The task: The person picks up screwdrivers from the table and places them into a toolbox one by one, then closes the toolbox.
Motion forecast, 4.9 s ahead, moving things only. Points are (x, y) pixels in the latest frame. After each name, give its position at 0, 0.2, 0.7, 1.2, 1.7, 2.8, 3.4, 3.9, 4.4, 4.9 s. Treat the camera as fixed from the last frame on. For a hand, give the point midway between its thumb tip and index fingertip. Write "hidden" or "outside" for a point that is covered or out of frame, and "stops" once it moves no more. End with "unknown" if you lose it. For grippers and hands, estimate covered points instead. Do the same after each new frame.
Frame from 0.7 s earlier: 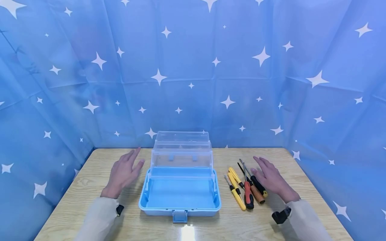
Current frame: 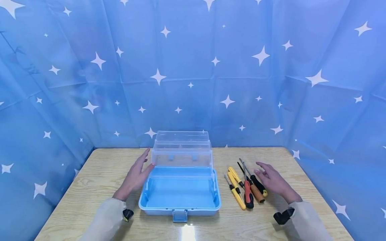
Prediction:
black and yellow handled screwdriver: (254, 179) (254, 179) (254, 179) (254, 179) (255, 180) (256, 179) (259, 175) (261, 170) (255, 163) (244, 159)
left hand: (156, 155) (160, 158) (163, 158) stops
right hand: (261, 166) (261, 168) (260, 172) (256, 176) (256, 176) (259, 174) (261, 171) (264, 166) (259, 159) (248, 157)

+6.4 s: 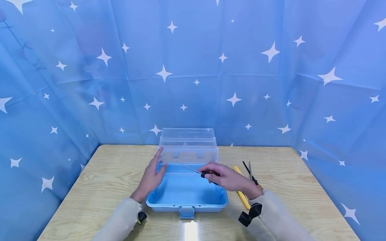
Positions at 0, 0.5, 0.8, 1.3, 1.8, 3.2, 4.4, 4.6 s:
black and yellow handled screwdriver: (203, 174) (193, 185) (191, 193) (190, 197) (190, 197) (190, 201) stops
right hand: (207, 174) (197, 186) (194, 194) (193, 198) stops

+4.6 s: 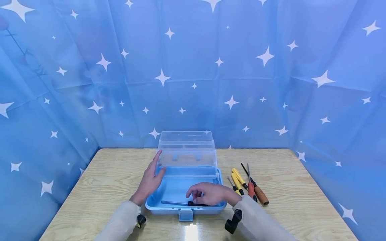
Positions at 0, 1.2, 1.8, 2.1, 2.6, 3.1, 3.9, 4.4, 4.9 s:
right hand: (195, 200) (220, 184) (245, 175) (252, 174) (259, 174) (260, 178) (259, 183) stops

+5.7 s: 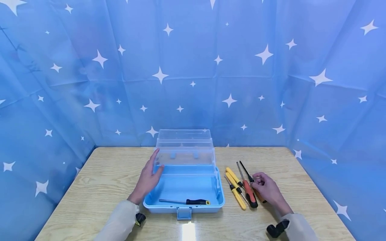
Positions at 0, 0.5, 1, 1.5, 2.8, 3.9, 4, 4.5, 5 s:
wooden handled screwdriver: (253, 182) (253, 181) (255, 180) (256, 178) (252, 168) (242, 163) (242, 162) (236, 161) (228, 162)
right hand: (257, 181) (257, 180) (260, 178) (260, 176) (255, 165) (246, 160) (245, 160) (239, 160) (232, 160)

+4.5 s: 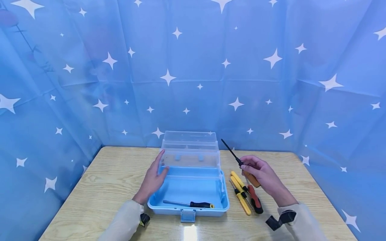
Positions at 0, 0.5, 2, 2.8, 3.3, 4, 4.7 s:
wooden handled screwdriver: (242, 165) (234, 165) (208, 174) (197, 188) (194, 196) stops
right hand: (245, 163) (237, 164) (213, 174) (201, 189) (198, 197) stops

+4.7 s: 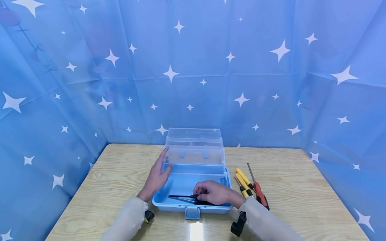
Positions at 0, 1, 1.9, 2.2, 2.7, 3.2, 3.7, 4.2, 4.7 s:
right hand: (201, 197) (201, 199) (201, 199) (201, 199) (200, 198) (200, 197) (205, 193) (216, 187) (222, 182)

